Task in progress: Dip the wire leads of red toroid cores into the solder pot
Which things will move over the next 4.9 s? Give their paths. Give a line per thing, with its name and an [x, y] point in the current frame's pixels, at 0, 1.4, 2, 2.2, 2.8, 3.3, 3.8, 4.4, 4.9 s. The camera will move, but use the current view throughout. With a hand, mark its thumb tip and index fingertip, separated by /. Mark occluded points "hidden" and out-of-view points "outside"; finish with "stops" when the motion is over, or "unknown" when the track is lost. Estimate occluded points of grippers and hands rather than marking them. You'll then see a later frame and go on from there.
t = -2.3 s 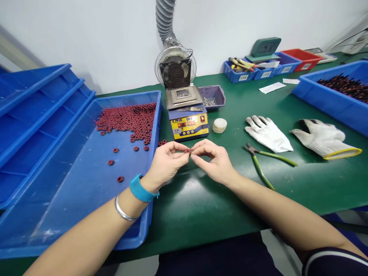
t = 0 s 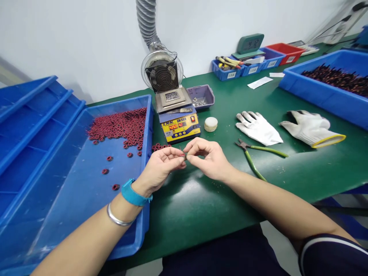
red toroid core: [184, 156] [184, 163] [182, 160] [182, 160] [183, 165] [181, 165] [181, 164] stops
left hand: [189, 159]/[184, 155] [189, 169]/[182, 157] [187, 165]/[179, 152] [187, 165]/[179, 151] [185, 170]/[183, 152] [185, 169]/[183, 152] [183, 169]/[184, 151] stops
right hand: [188, 158]/[191, 162] [183, 154]/[187, 153] [185, 155]/[190, 157] [190, 143]/[196, 145] [186, 156]/[189, 152] [186, 166]/[185, 165] [190, 154]/[194, 155] [189, 149]/[193, 150] [187, 160]/[189, 161]

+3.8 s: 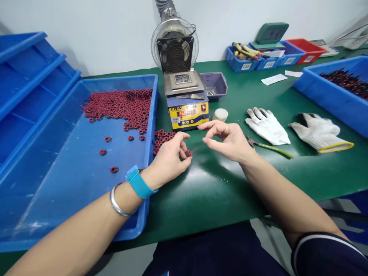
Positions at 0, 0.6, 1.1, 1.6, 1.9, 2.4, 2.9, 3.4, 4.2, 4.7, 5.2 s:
red toroid core: [189, 153] [190, 151] [189, 150] [190, 147] [188, 143] [190, 144] [195, 150] [193, 58] [182, 52] [176, 49] [188, 69]
left hand: [189, 158]/[193, 140] [190, 157]/[192, 138] [190, 155]/[190, 137] [194, 152]/[188, 135] [193, 147]/[186, 134] [196, 145]/[187, 146] [166, 124]/[157, 141] [193, 164]/[192, 165] [194, 165]/[191, 163] [194, 164]/[192, 162] [195, 153]/[191, 151]
right hand: [201, 143]/[205, 145] [200, 138]/[204, 140] [197, 149]/[200, 151] [197, 143]/[197, 143] [203, 134]/[206, 136] [190, 152]/[192, 145] [194, 157]/[193, 148] [193, 64]/[194, 67] [179, 73]/[180, 62] [177, 55]/[182, 56] [183, 66]/[192, 75]

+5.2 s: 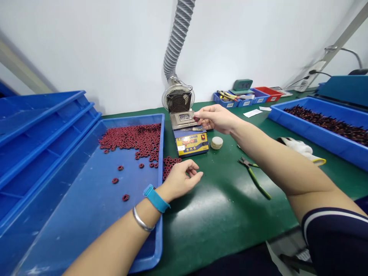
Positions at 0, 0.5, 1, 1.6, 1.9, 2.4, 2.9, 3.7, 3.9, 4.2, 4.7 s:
red toroid core: [196, 118] [194, 111] [194, 112] [202, 163] [192, 159] hidden hidden [134, 180] stops
red toroid core: hidden hidden hidden hidden hidden hidden [190, 159] [191, 157] [194, 154] [193, 154] [201, 120]
left hand: [202, 174]/[199, 173] [202, 175]/[199, 174] [203, 177]/[200, 175] [209, 166]/[200, 165] [196, 164]/[191, 160] [135, 183]/[131, 179] [180, 158]/[175, 151] [178, 146]/[174, 162] [172, 141]/[170, 156] [190, 153]/[185, 161] [195, 157]/[191, 161]
right hand: [190, 114]/[196, 119] [193, 110]/[194, 113] [192, 110]/[194, 113] [204, 170]/[204, 169] [202, 173]/[201, 166] [183, 177]/[182, 170] [187, 163]/[189, 159] [188, 164]/[188, 157] [190, 160]/[190, 154] [190, 161]/[191, 153] [195, 124]/[198, 118]

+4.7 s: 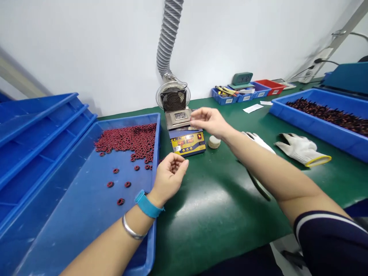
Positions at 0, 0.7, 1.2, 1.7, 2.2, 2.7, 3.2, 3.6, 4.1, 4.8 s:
red toroid core: [192, 120] [177, 109] [176, 109] [178, 127] [185, 162] [151, 175] [128, 185] stops
red toroid core: hidden hidden hidden hidden hidden hidden [177, 165] [190, 173] [197, 175] [197, 176]
left hand: [188, 160]/[184, 164] [193, 167]/[189, 168] [194, 168]/[190, 168] [191, 162]/[183, 160] [191, 161]/[183, 163] [131, 179]/[133, 176] [142, 172]/[140, 162] [195, 187]/[185, 172] [192, 171]/[187, 180] [183, 162]/[179, 168]
right hand: [188, 124]/[191, 118] [180, 113]/[177, 111] [177, 113]/[176, 111] [177, 131]/[178, 124] [185, 168]/[186, 163] [184, 171]/[182, 164] [177, 167]/[177, 165] [189, 178]/[188, 172] [197, 179]/[196, 178] [196, 182]/[196, 176]

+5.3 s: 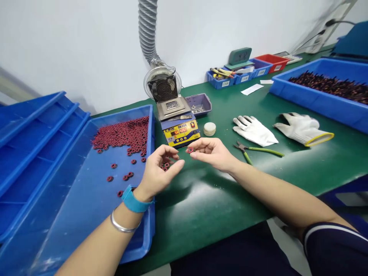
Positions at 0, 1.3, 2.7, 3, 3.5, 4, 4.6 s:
red toroid core: [189, 150] [182, 104] [164, 98] [173, 135] [156, 154] hidden hidden
red toroid core: hidden hidden hidden hidden hidden [170, 161] [173, 150]
left hand: [183, 162]/[179, 155] [190, 163]/[187, 162] [190, 167]/[186, 167] [182, 154]/[177, 150] [159, 156]/[158, 153] [134, 178]/[134, 176] [156, 151]/[154, 146]
right hand: [189, 159]/[188, 150] [179, 105]/[182, 103] [162, 98]/[165, 101] [171, 139]/[174, 133] [179, 165]/[177, 159] [172, 166]/[170, 161] [170, 154]/[174, 149]

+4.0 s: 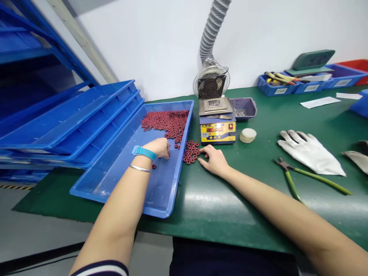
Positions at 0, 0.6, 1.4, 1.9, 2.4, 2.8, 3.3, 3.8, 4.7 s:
red toroid core: [198, 153] [207, 143] [207, 138] [206, 144] [207, 145] [221, 107] [216, 92] [215, 95] [215, 118]
left hand: [167, 157]/[167, 155] [192, 139]/[192, 134] [197, 128]/[194, 139] [201, 132]/[199, 138] [201, 135]/[199, 141] [211, 147]/[210, 147] [217, 162]/[214, 160] [217, 163]/[214, 161] [216, 152]/[214, 151]
right hand: [199, 159]/[199, 153] [204, 145]/[208, 143] [206, 141]/[205, 136] [205, 148]/[205, 143] [207, 148]/[206, 145] [218, 111]/[218, 107] [217, 93]/[217, 92] [216, 97]/[216, 90] [213, 118]/[216, 116]

